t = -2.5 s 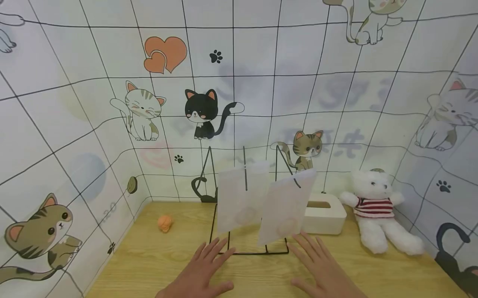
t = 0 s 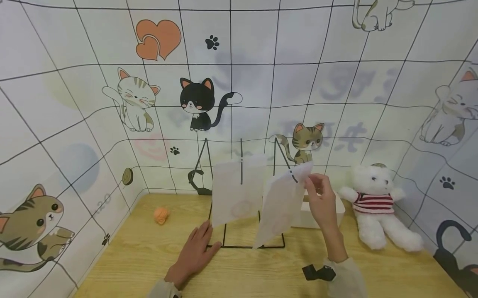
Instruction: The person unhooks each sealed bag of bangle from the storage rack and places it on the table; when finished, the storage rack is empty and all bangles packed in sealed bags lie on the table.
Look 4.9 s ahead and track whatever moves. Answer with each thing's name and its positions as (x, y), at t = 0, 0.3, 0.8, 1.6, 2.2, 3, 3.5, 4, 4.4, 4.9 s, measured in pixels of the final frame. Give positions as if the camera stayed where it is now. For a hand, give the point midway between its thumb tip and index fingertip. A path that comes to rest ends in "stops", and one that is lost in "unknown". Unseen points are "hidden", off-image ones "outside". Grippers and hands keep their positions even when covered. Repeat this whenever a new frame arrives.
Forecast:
sealed bag with pink bangle: (282, 204) (282, 205) (285, 206) (285, 204) (286, 205) (291, 205) (292, 207) (296, 212) (303, 218) (302, 222)
right hand: (311, 177) (313, 178) (323, 179) (321, 178) (322, 177) (326, 176) (327, 176) (331, 177) (333, 179) (320, 185)

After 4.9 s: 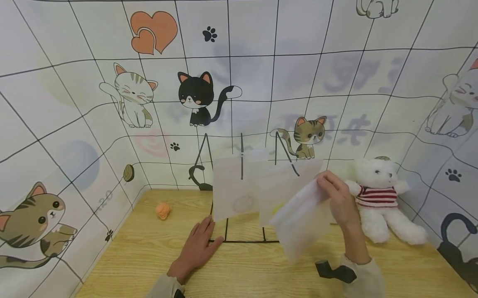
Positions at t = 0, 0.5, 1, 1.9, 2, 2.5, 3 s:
sealed bag with pink bangle: (302, 218) (297, 228) (308, 234) (310, 248) (311, 248) (314, 252) (315, 256)
right hand: (322, 180) (309, 191) (322, 201) (325, 202) (326, 202) (325, 210) (324, 215)

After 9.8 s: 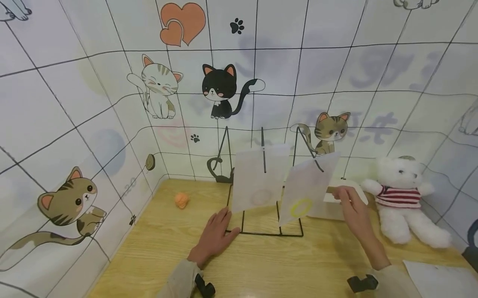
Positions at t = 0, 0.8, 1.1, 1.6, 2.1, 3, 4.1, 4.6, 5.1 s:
right hand: (340, 191) (343, 169) (335, 164) (333, 165) (340, 161) (343, 165) stops

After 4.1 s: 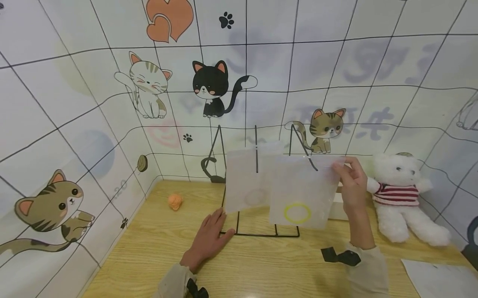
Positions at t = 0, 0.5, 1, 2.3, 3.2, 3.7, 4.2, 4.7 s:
sealed bag with yellow bangle: (302, 191) (301, 190) (301, 189) (311, 193) (315, 197) (317, 199) (319, 199) (322, 200)
right hand: (338, 163) (339, 164) (341, 164) (346, 163) (348, 165) (350, 165) (354, 165) (357, 165)

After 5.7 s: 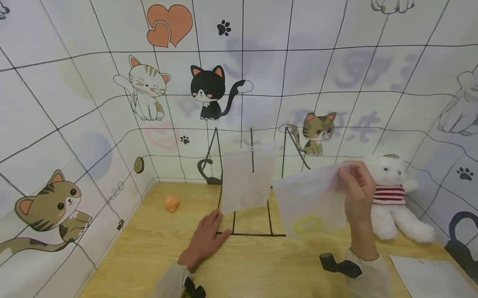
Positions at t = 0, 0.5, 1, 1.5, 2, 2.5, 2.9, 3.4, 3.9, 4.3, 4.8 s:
sealed bag with yellow bangle: (311, 201) (299, 210) (290, 229) (303, 263) (313, 276) (309, 266) (312, 263) (318, 263) (327, 266) (333, 268) (344, 270)
right hand: (345, 169) (328, 176) (313, 201) (329, 235) (344, 247) (341, 239) (340, 235) (342, 235) (348, 240) (356, 247) (363, 246)

